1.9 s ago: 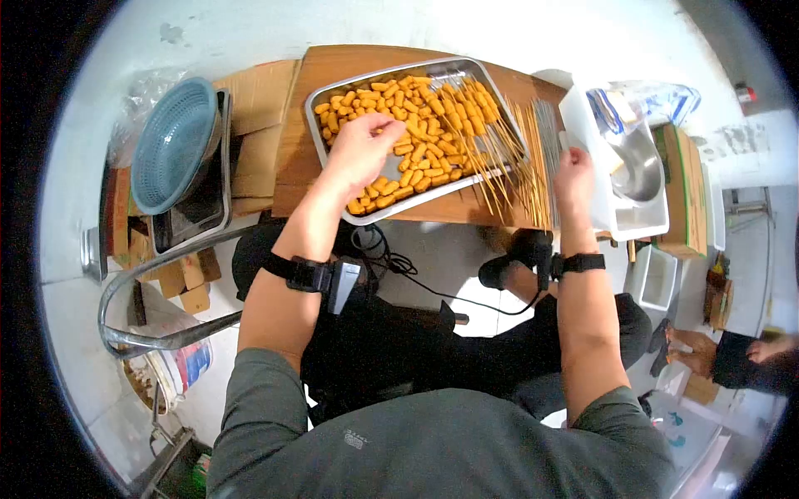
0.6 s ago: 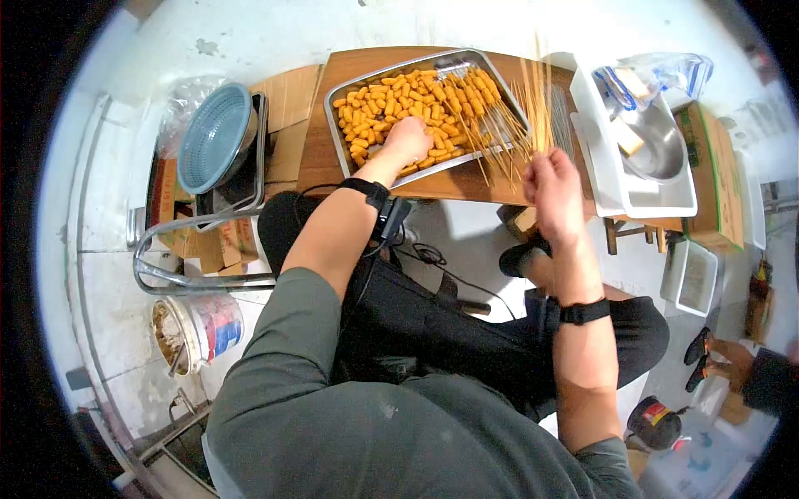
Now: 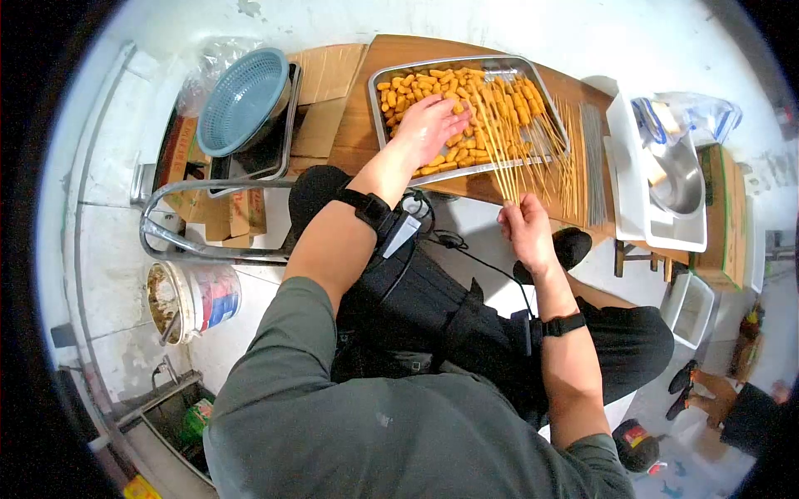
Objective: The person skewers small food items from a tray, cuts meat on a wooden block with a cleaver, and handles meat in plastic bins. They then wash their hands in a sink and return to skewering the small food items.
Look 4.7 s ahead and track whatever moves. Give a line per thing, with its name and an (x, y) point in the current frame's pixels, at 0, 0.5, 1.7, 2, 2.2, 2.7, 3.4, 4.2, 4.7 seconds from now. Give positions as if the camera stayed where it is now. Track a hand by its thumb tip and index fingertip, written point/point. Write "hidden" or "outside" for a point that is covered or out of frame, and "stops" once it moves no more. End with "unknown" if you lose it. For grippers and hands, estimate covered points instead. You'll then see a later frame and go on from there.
bunch of bamboo skewers: (501, 150) (499, 149) (502, 153) (504, 147) (506, 141) (528, 141) (519, 153) (514, 162) (512, 162)
small orange sausage: (458, 107) (440, 88) (451, 93) (464, 107) (478, 122) hidden hidden (487, 144) (487, 147)
left hand: (452, 99)/(449, 95) (437, 84)/(445, 84) (449, 88)/(457, 91) (461, 100)/(469, 101) (474, 113)/(482, 114) (469, 143)/(464, 141) (462, 105)/(465, 100) (463, 97)/(464, 92) (456, 87)/(464, 87)
right hand: (507, 200)/(507, 206) (502, 199)/(503, 204) (507, 202)/(510, 215) (508, 196)/(509, 210) (507, 190)/(509, 205) (531, 190)/(529, 198) (524, 206)/(524, 206) (524, 215)/(524, 222) (523, 214)/(524, 223)

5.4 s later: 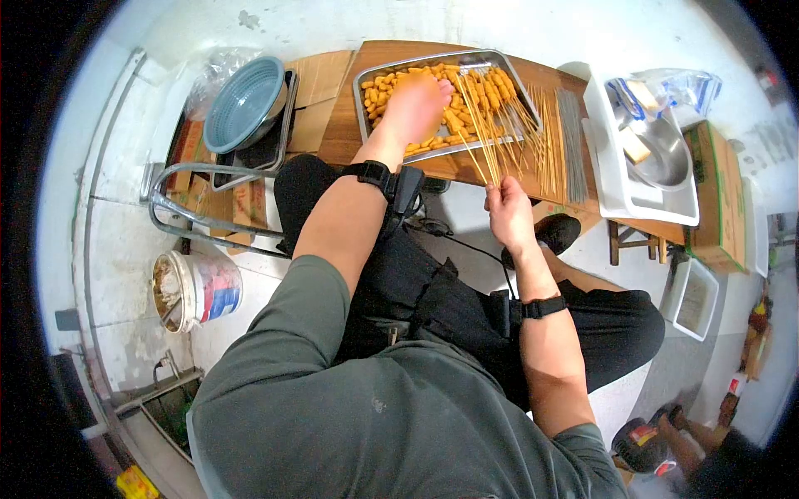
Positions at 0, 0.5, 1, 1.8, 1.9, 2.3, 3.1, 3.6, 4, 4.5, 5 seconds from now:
bunch of bamboo skewers: (481, 135) (483, 126) (500, 116) (489, 125) (478, 126) (475, 136) (467, 136) (466, 137) (468, 138) (469, 133) (483, 123)
small orange sausage: hidden hidden hidden hidden (437, 97) (428, 90) (426, 83) (426, 84) (428, 87) (443, 95) (468, 110)
left hand: (427, 76)/(438, 77) (442, 88)/(453, 89) (451, 110)/(449, 113) (444, 111)/(441, 112) (434, 98)/(436, 94) (424, 80)/(431, 82) (417, 77)/(424, 78) (419, 78)/(422, 78) (422, 77)/(426, 77) (439, 86)/(439, 85) (463, 101)/(470, 101)
right hand: (491, 181)/(494, 193) (492, 174)/(497, 187) (507, 156)/(509, 164) (497, 168)/(497, 179) (488, 171)/(488, 182) (480, 178)/(481, 185) (476, 180)/(477, 185) (476, 181)/(477, 190) (477, 181)/(477, 190) (480, 176)/(481, 186) (487, 166)/(485, 173)

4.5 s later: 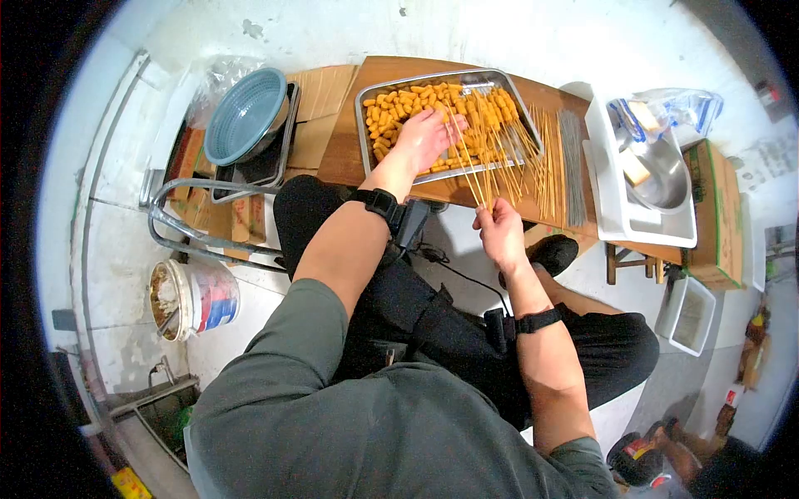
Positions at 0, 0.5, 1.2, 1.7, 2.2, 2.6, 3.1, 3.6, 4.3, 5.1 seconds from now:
bunch of bamboo skewers: (471, 158) (485, 148) (518, 113) (498, 143) (466, 160) (468, 160) (468, 160) (469, 159) (470, 157) (502, 149)
small orange sausage: (446, 119) (470, 135) hidden hidden hidden hidden hidden hidden hidden hidden
small orange sausage: hidden hidden hidden hidden (417, 121) (418, 113) (419, 114) (421, 112) (439, 127) (446, 138)
left hand: (442, 110)/(442, 108) (465, 126)/(472, 125) (438, 163)/(430, 152) (445, 165)/(437, 162) (412, 108)/(420, 110) (412, 102)/(416, 103) (415, 101)/(419, 101) (417, 99)/(421, 101) (437, 114)/(441, 116) (447, 149)/(454, 145)
right hand: (480, 203)/(481, 212) (488, 192)/(486, 199) (523, 149)/(527, 152) (505, 184)/(506, 192) (476, 204)/(476, 210) (476, 203)/(476, 214) (479, 205)/(479, 214) (480, 204)/(481, 214) (478, 200)/(479, 212) (504, 190)/(503, 199)

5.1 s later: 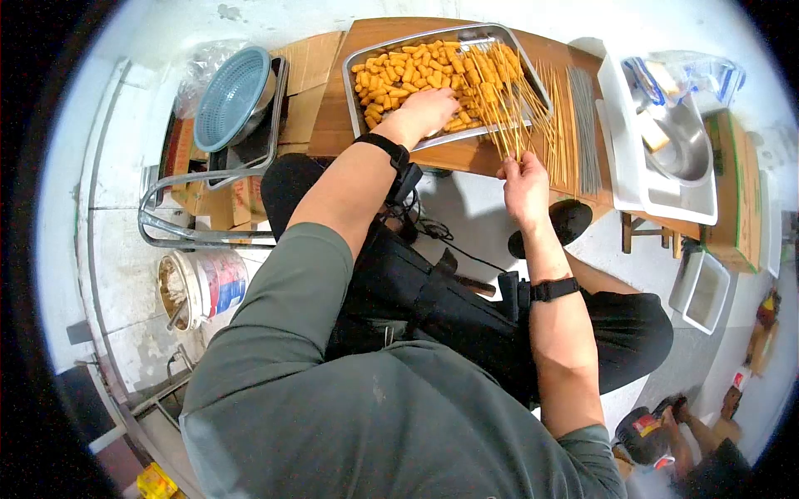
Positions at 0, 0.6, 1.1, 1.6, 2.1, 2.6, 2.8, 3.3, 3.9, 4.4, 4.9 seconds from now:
bunch of bamboo skewers: (504, 110) (472, 119) (471, 120) (473, 119) (476, 117) (475, 116) (473, 115) (474, 115) (470, 111) (480, 107) (488, 89)
small orange sausage: (440, 100) (447, 110) (445, 113) (447, 111) (451, 106) (449, 104) (449, 104) (449, 104) (449, 103) (463, 107) hidden
small orange sausage: hidden (416, 72) (415, 71) (421, 76) (430, 74) (429, 71) (431, 69) (430, 69) (445, 83) (457, 95) hidden
left hand: (444, 112)/(452, 107) (409, 63)/(418, 62) (407, 59)/(415, 60) (418, 62)/(425, 65) (426, 66)/(432, 67) (435, 75)/(439, 74) (434, 77)/(438, 73) (419, 65)/(423, 65) (434, 65)/(441, 68) (449, 78)/(459, 81) (433, 65)/(438, 65)
right hand: (508, 155)/(507, 165) (483, 165)/(484, 177) (481, 167)/(484, 180) (483, 167)/(484, 177) (483, 162)/(483, 172) (480, 162)/(476, 170) (479, 164)/(473, 168) (481, 161)/(477, 173) (480, 159)/(479, 169) (487, 153)/(484, 165) (499, 135)/(494, 140)

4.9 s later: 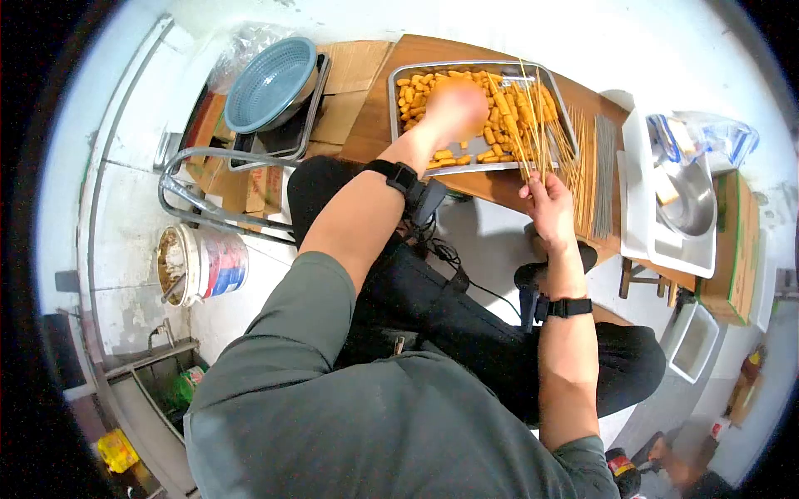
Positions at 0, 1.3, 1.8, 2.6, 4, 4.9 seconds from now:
bunch of bamboo skewers: (531, 128) (532, 135) (498, 149) (497, 152) (521, 140) (501, 147)
small orange sausage: hidden hidden (449, 97) (459, 101) (504, 138) (481, 145)
left hand: (483, 96)/(487, 96) (449, 148)/(447, 140) (444, 88)/(447, 88) (455, 89)/(462, 90) (455, 150)/(447, 145) (453, 91)/(456, 92)
right hand: (533, 173)/(528, 177) (533, 179)/(528, 188) (500, 198)/(500, 203) (500, 199)/(501, 200) (514, 185)/(515, 187) (500, 194)/(500, 199)

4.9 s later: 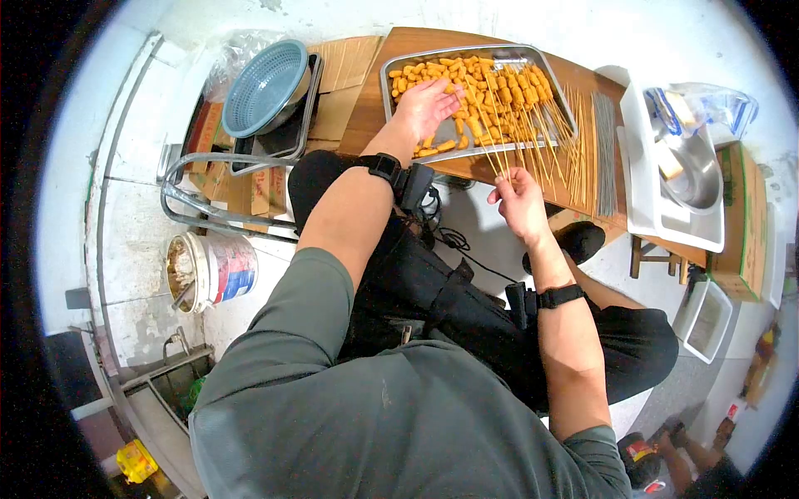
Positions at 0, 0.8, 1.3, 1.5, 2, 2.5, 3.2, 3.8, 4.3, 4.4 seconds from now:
bunch of bamboo skewers: (496, 128) (495, 130) (502, 122) (505, 119) (552, 79) (527, 108) (488, 141) (487, 139) (508, 131) (512, 130)
small orange sausage: (451, 87) (453, 88) (478, 116) (485, 119) hidden hidden hidden hidden hidden hidden
small orange sausage: hidden hidden hidden hidden hidden hidden (439, 81) (447, 89) (485, 113) (488, 106)
left hand: (443, 77)/(446, 77) (448, 76)/(450, 78) (474, 94)/(480, 98) (481, 101)/(489, 106) (441, 144)/(435, 139) (457, 117)/(456, 119) (431, 71)/(432, 70) (442, 78)/(445, 78) (479, 101)/(484, 102) (480, 100)/(485, 101)
right hand: (499, 175)/(499, 180) (499, 176)/(499, 185) (501, 167)/(498, 177) (503, 162)/(500, 171) (555, 114)/(557, 117) (537, 156)/(537, 154) (501, 187)/(500, 197) (499, 186)/(497, 192) (510, 175)/(507, 183) (515, 175)/(513, 180)

